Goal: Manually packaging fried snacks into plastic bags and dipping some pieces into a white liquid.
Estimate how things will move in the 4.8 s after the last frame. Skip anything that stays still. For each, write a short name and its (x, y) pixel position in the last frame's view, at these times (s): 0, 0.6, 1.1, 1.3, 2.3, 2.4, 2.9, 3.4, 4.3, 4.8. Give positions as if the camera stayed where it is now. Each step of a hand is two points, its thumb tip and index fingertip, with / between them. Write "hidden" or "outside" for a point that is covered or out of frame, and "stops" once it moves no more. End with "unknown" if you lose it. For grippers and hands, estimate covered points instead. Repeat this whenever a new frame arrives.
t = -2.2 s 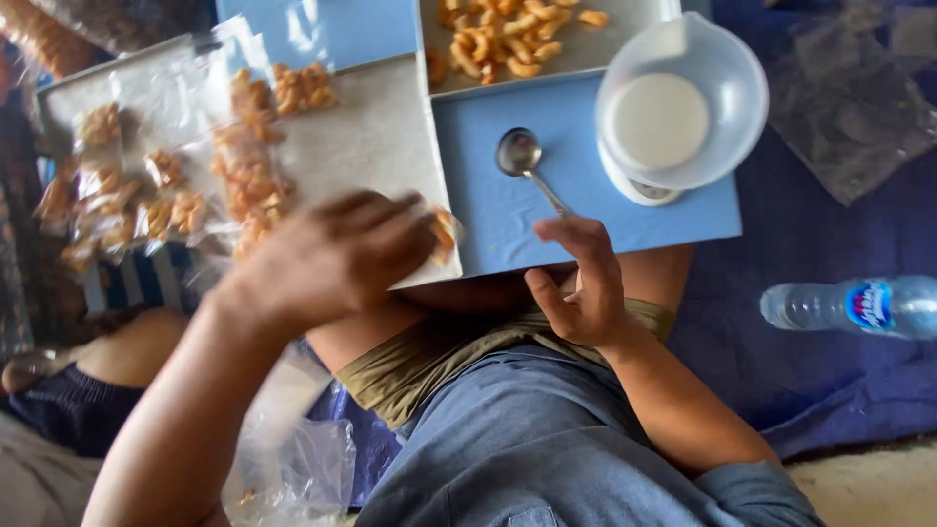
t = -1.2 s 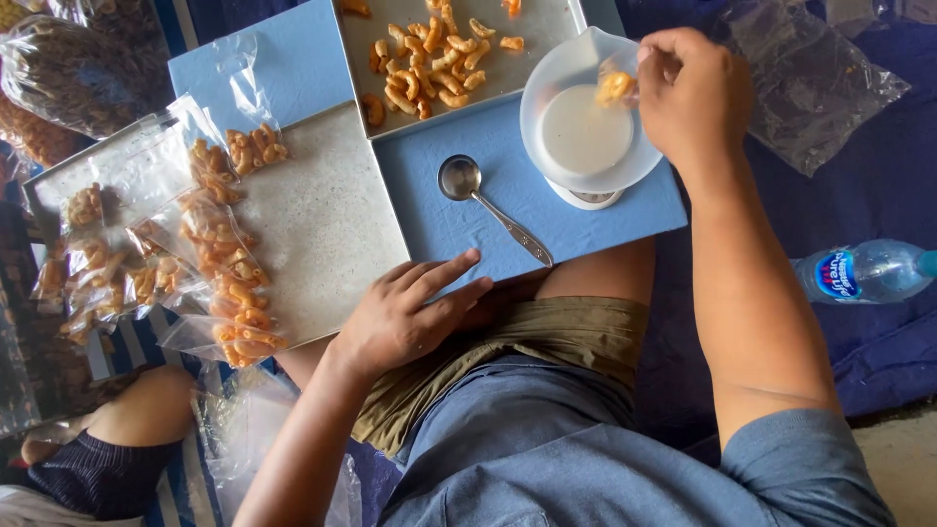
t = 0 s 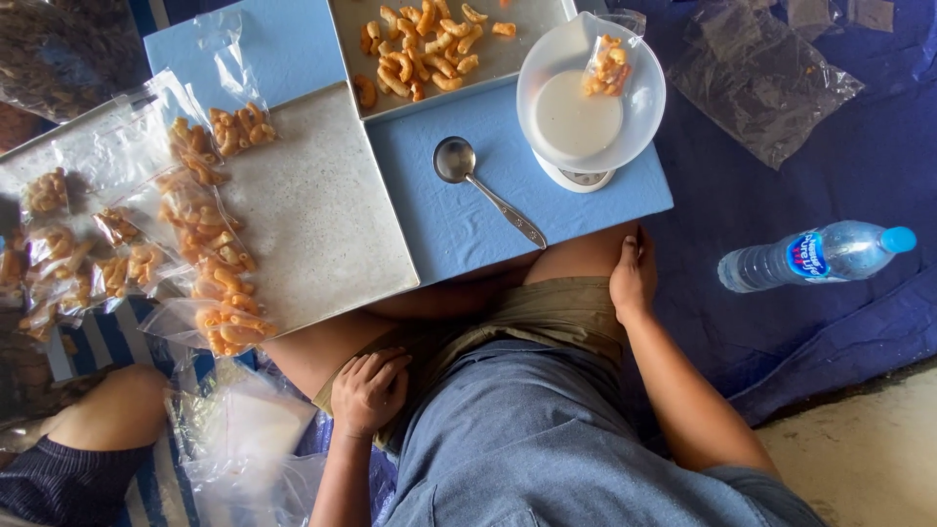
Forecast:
small clear bag of fried snacks: (606, 67) (606, 67) (611, 62) (615, 78) (231, 147) (225, 147) (236, 158) stops
small clear bag of fried snacks: (145, 263) (145, 263) (145, 263) (145, 263) (145, 263) (145, 263) (145, 263) (115, 264) (529, 40) (555, 65)
left hand: (401, 362)/(409, 359) (401, 360)/(409, 356) (403, 363)/(409, 357) (404, 363)/(406, 357) (398, 370)/(402, 363) (389, 378)/(394, 374) (152, 303)/(138, 296) (120, 282)/(113, 276) (465, 40)/(510, 16) (539, 40)/(552, 42)
right hand: (634, 239)/(636, 225) (747, 124)/(740, 113) (621, 83)/(616, 35) (622, 81)/(624, 54) (243, 142)/(237, 137) (236, 143)/(233, 134) (303, 202)/(284, 187) (504, 211)/(497, 207) (549, 301)/(537, 298) (549, 305)/(539, 303)

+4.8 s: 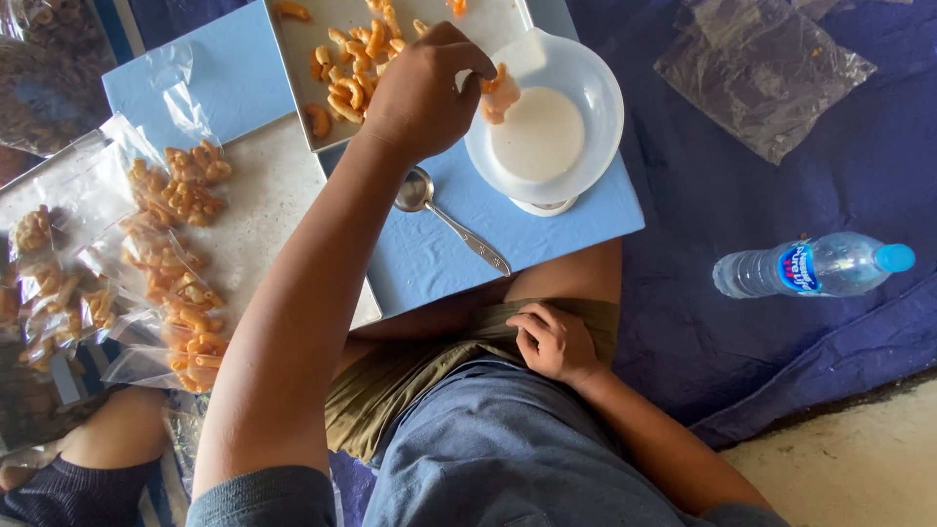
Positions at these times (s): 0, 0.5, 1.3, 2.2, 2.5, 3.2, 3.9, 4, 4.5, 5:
small clear bag of fried snacks: (498, 95) (507, 100) (507, 100) (493, 80) (472, 151) (407, 65) (408, 60) (430, 78) (579, 83) (576, 82)
left hand: (479, 71)/(494, 71) (451, 47)/(468, 47) (479, 55)/(476, 40) (473, 61)/(469, 67) (437, 124)/(438, 126) (363, 137)/(354, 109) (322, 208)/(323, 191) (330, 219)/(331, 200) (396, 403)/(392, 400) (380, 426)/(380, 395)
right hand: (522, 328)/(511, 327) (521, 328)/(510, 327) (523, 328)/(512, 328) (523, 329)/(511, 331) (506, 260)/(525, 229) (385, 79)/(384, 70) (356, 61)/(347, 55) (378, 57)/(375, 48) (584, 40)/(590, 10) (560, 311)/(591, 272)

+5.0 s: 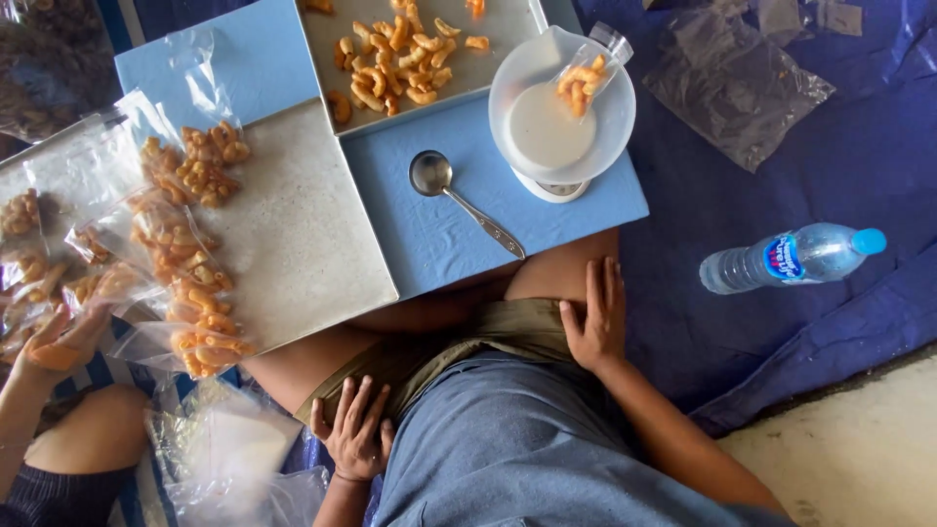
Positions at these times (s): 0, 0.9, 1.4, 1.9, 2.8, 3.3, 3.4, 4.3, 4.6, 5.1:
small clear bag of fried snacks: (584, 81) (584, 81) (584, 81) (584, 81) (271, 179) (222, 203) stops
left hand: (386, 419)/(385, 387) (377, 423)/(385, 394) (377, 426)/(385, 397) (376, 426)/(385, 397) (371, 430)/(381, 400) (371, 434)/(379, 405) (370, 434)/(378, 405) (236, 347)/(206, 364) (233, 337)/(213, 364) (133, 332)/(116, 330)
right hand: (563, 303)/(594, 265) (570, 281)/(589, 246) (694, 227)/(698, 217) (642, 56)/(652, 35) (251, 139)/(252, 136) (211, 164)/(208, 145) (223, 182)/(217, 154) (488, 321)/(477, 314) (484, 309)/(473, 302) (483, 308)/(471, 300)

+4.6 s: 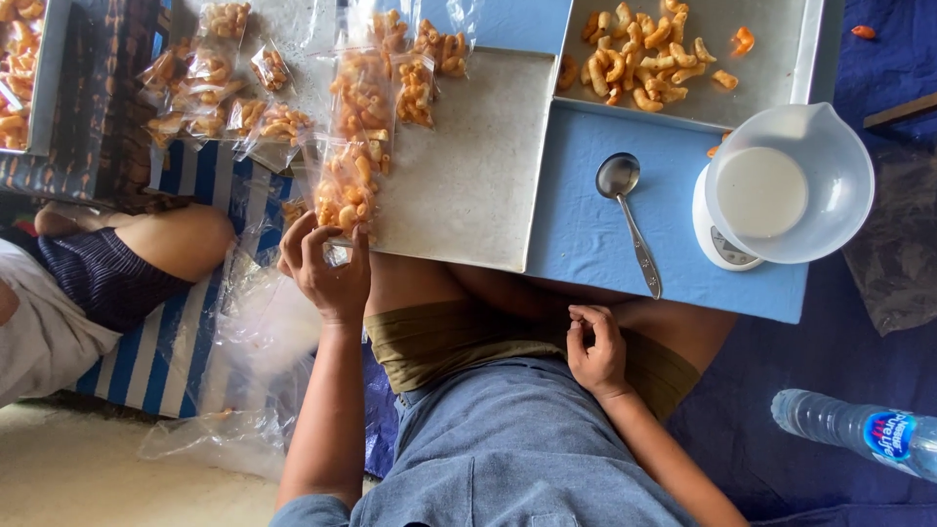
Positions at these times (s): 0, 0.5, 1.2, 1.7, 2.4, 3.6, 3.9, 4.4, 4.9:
wider clear bag of fried snacks: (281, 124) (281, 124) (239, 87) (745, 86) (788, 155) (750, 171) stops
left hand: (364, 224)/(339, 237) (273, 172)/(258, 163) (219, 88)/(227, 82) (682, 88)/(726, 50) (807, 138)/(805, 108) (139, 257)/(148, 235) (205, 218)/(222, 231) (226, 225)/(226, 217) (656, 193)/(650, 179)

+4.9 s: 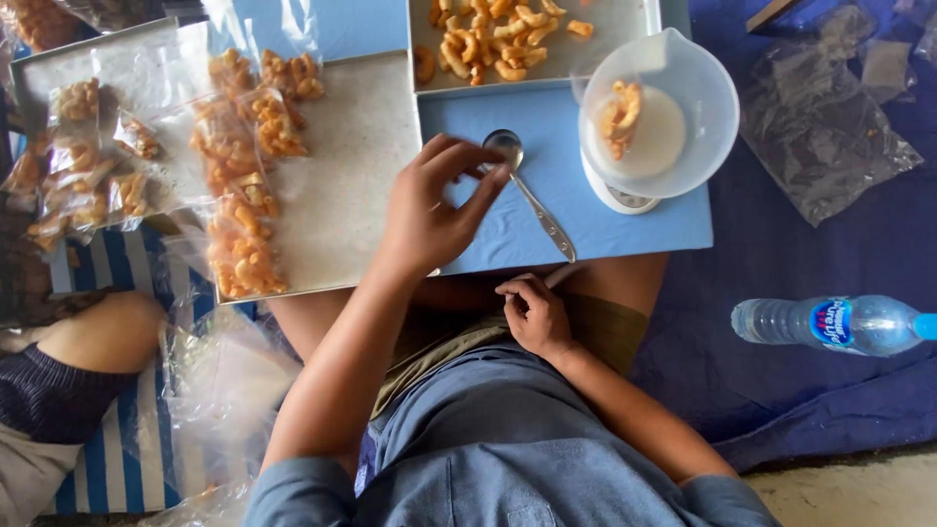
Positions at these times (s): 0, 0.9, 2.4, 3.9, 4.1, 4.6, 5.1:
wider clear bag of fried snacks: (618, 116) (554, 206) (468, 97) (661, 109) (658, 94) stops
left hand: (512, 171)/(505, 158) (546, 126)/(539, 133) (467, 53)/(464, 53) (511, 205)/(519, 185) (464, 307)/(467, 298) outside (411, 379)/(389, 418)
right hand: (511, 293)/(498, 291) (552, 269)/(652, 192) (458, 75)/(454, 77) (717, 44)/(707, 42) (745, 42)/outside (696, 298)/(735, 295) (608, 315)/(609, 299)

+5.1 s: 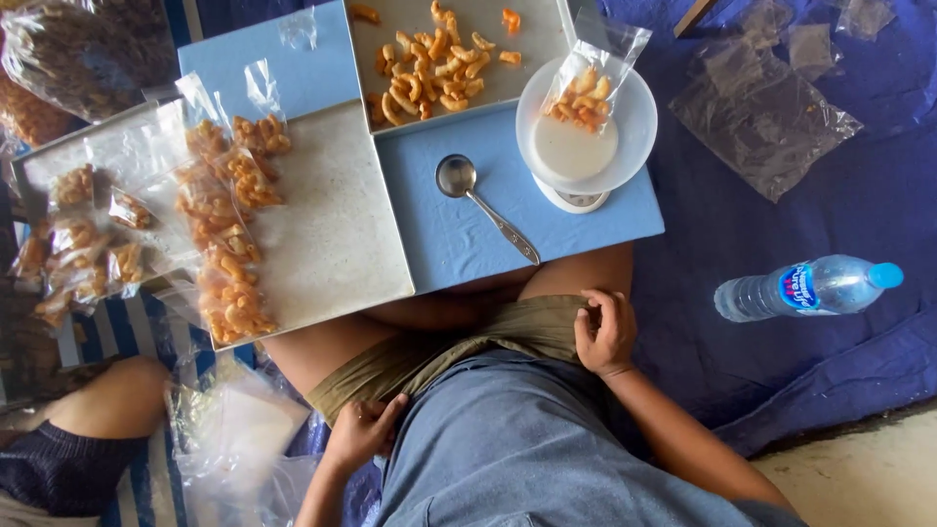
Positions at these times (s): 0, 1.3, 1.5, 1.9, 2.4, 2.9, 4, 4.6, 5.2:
wider clear bag of fried snacks: (584, 97) (584, 97) (584, 97) (584, 97) (584, 97) (584, 97) (574, 106) (409, 143) (246, 227)
left hand: (406, 397)/(389, 438) (407, 376)/(395, 424) (408, 376)/(395, 425) (408, 376)/(395, 423) (408, 376)/(394, 425) (408, 376)/(394, 424) (404, 377)/(396, 426) (404, 380)/(394, 427) (399, 384)/(388, 430)
right hand: (586, 308)/(584, 294) (588, 309)/(581, 297) (588, 309)/(581, 297) (588, 308)/(581, 297) (588, 309)/(581, 297) (588, 308)/(581, 297) (624, 53)/(625, 52) (486, 50)/(491, 46) (279, 174)/(281, 173)

